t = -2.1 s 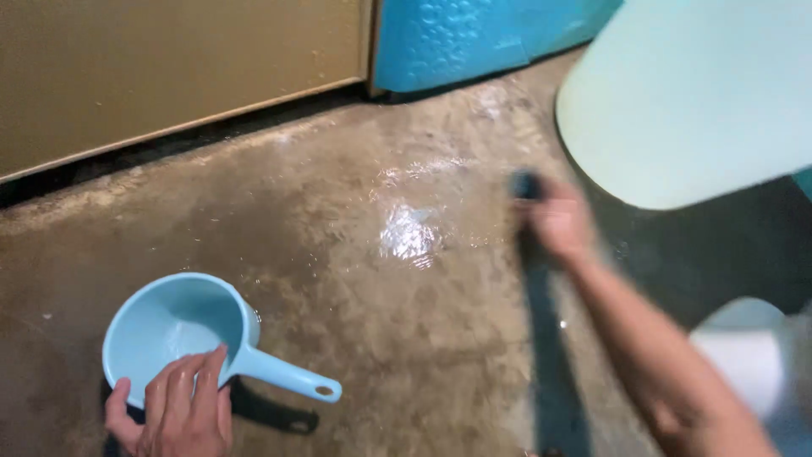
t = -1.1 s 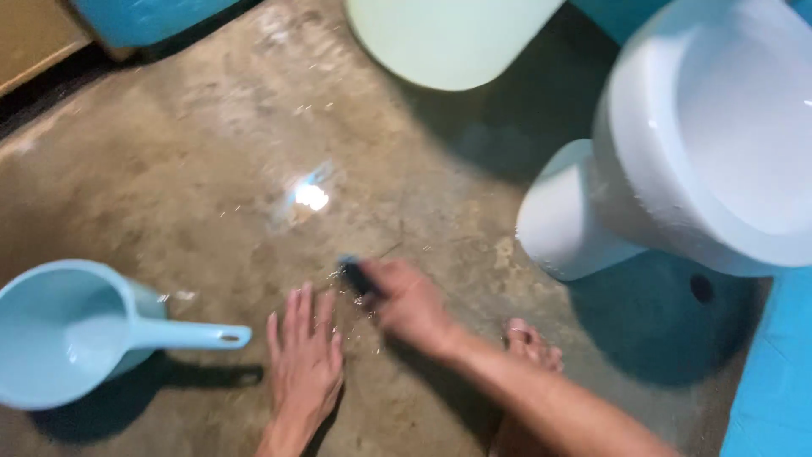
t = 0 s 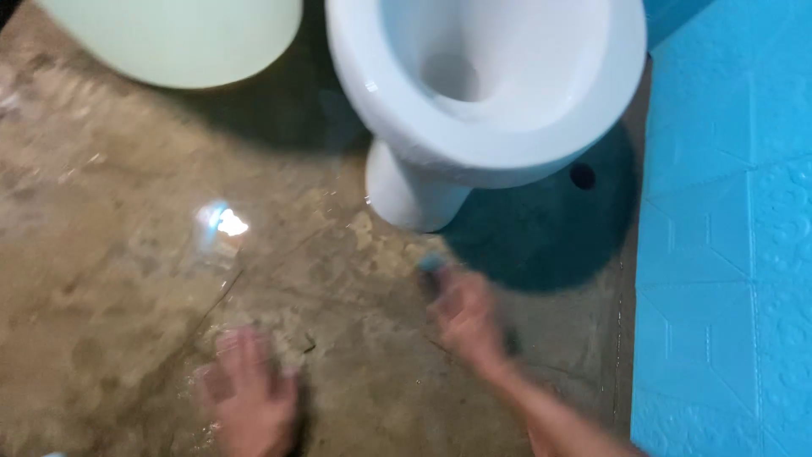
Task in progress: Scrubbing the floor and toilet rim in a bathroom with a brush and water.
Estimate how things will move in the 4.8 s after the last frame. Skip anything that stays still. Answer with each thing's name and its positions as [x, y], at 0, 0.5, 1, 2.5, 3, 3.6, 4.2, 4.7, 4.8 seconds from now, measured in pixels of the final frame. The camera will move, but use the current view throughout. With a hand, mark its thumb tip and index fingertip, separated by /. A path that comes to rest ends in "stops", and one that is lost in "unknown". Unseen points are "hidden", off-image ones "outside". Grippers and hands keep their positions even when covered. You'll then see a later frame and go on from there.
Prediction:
black scrub brush with blue bristles: [433, 277] [454, 266] [470, 266] [578, 242] [475, 255] [598, 270] [604, 248] [387, 329] [369, 310]
left hand: [286, 369]/[242, 333] [400, 326]/[378, 278] [388, 325]/[364, 279] [390, 326]/[374, 280] [368, 330]/[345, 281] [364, 326]/[336, 279] [370, 321]/[342, 275] [358, 319]/[335, 273] [334, 324]/[310, 280]
right hand: [452, 302]/[457, 278] [468, 292]/[475, 280] [523, 276]/[525, 275] [576, 264]/[586, 253] [484, 278]/[486, 274] [592, 281]/[616, 263] [589, 264]/[616, 246] [420, 336]/[399, 307] [406, 318]/[381, 293]

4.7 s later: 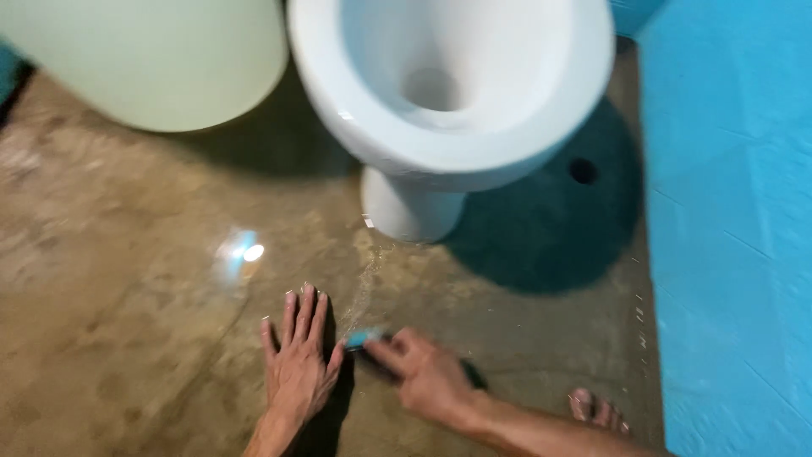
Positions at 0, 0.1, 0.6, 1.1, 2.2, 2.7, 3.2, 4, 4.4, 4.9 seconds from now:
black scrub brush with blue bristles: [373, 350] [353, 331] [279, 228] [218, 205] [85, 210] outside outside outside outside [39, 304]
left hand: [342, 340]/[319, 293] [318, 346]/[294, 301] [172, 411]/[118, 388] [143, 432]/[94, 407] [132, 451]/[56, 445] [132, 456]/outside [138, 440]/outside outside outside outside
right hand: [407, 358]/[385, 327] [393, 339]/[367, 313] [281, 246]/[293, 250] [227, 219]/[228, 207] [132, 221]/[130, 205] outside outside outside [41, 397]/outside [100, 315]/[50, 287]

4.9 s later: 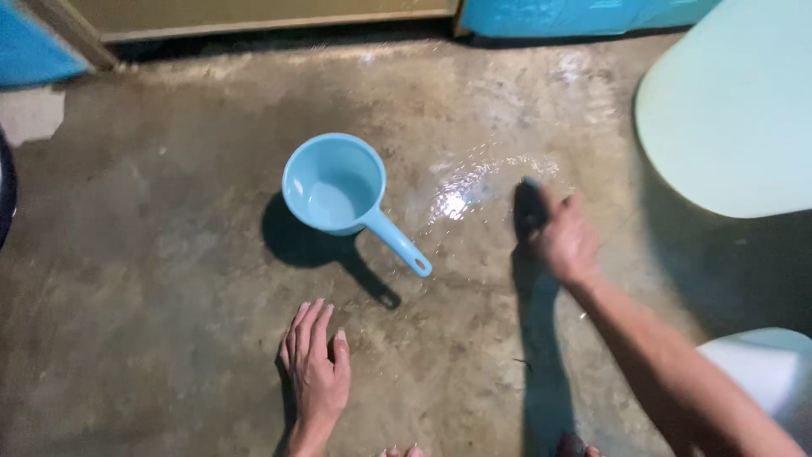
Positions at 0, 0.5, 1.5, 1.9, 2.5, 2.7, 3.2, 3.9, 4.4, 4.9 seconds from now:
light blue plastic water dipper: [336, 187] [300, 185] [393, 152] outside outside outside outside hidden [514, 88] [247, 296]
black scrub brush with blue bristles: [530, 207] [499, 225] [443, 256] [443, 256] [443, 256] [443, 256] [443, 256] [443, 256] [443, 256] [407, 240]
left hand: [340, 330]/[326, 303] [339, 226]/[347, 227] [408, 229]/[417, 237] [777, 111]/[754, 136] outside outside outside outside [440, 116]/[454, 125] [213, 314]/[217, 305]
right hand: [520, 237]/[527, 196] [504, 263]/[502, 211] [447, 217]/[439, 196] outside outside outside outside unknown

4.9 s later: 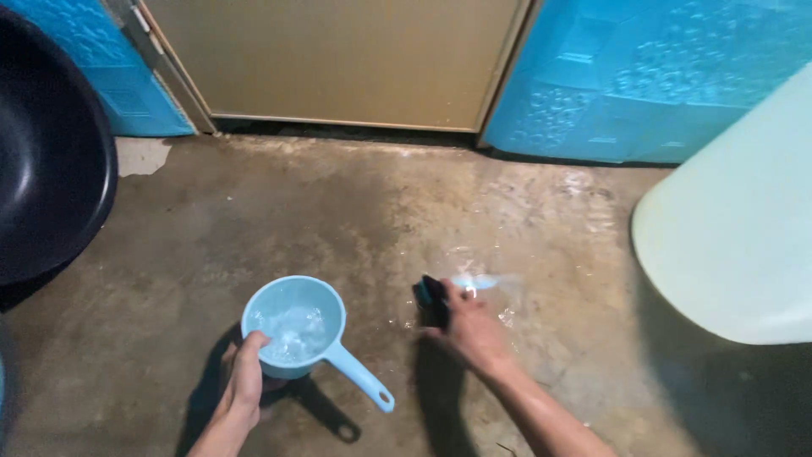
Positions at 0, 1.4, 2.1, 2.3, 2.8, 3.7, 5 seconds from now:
light blue plastic water dipper: [297, 326] [323, 331] [373, 311] [372, 316] [337, 350] [114, 357] [78, 305]
black scrub brush with blue bristles: [434, 300] [507, 343] [573, 340] [673, 354] [453, 295] [365, 212] [344, 145]
left hand: [270, 336]/[271, 330] [298, 349]/[296, 335] [402, 359]/[394, 321] [395, 369]/[402, 335] [331, 397]/[345, 387] [133, 401]/[139, 375] [107, 367]/[109, 322]
right hand: [434, 319]/[445, 276] [523, 379]/[524, 339] [580, 378]/[587, 345] [646, 368]/[679, 345] [448, 312]/[448, 282] [363, 233]/[362, 201] [356, 166]/[354, 139]

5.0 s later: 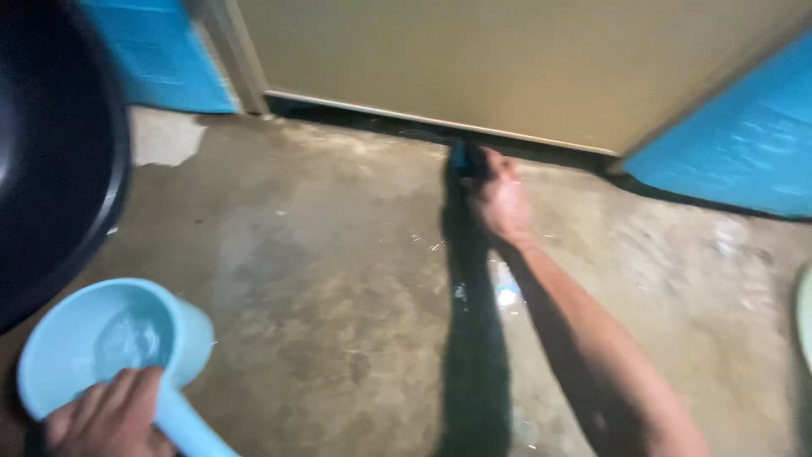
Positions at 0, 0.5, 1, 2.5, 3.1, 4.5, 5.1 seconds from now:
light blue plastic water dipper: [114, 352] [147, 342] [225, 307] [404, 372] [581, 418] outside outside
black scrub brush with blue bristles: [469, 160] [523, 225] [707, 237] [706, 371] [711, 449] outside outside
left hand: [151, 437]/[153, 373] [148, 376]/[150, 344] [244, 379]/[244, 339] [394, 430]/[423, 410] outside outside outside
right hand: [476, 188]/[482, 153] [540, 241]/[534, 217] [686, 256]/[700, 227] [701, 400]/[719, 364] outside/[720, 435] outside outside

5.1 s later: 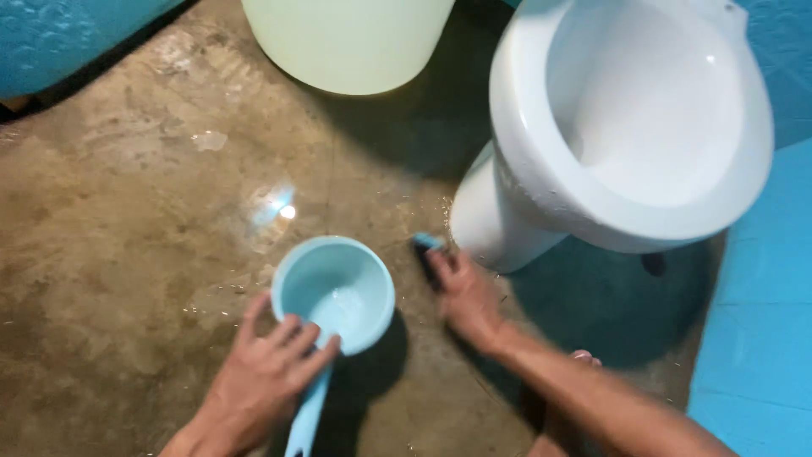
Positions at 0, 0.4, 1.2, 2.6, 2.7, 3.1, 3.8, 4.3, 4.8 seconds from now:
light blue plastic water dipper: [332, 297] [282, 277] outside outside outside outside outside [731, 34] outside
black scrub brush with blue bristles: [429, 256] [383, 248] hidden hidden hidden [375, 212] [375, 212] [375, 212] hidden
left hand: [309, 380]/[338, 344] [282, 335]/[295, 306] outside outside outside outside outside [535, 109]/[545, 84] [606, 27]/outside
right hand: [433, 289]/[420, 259] [396, 276]/[387, 236] outside outside outside outside outside outside outside

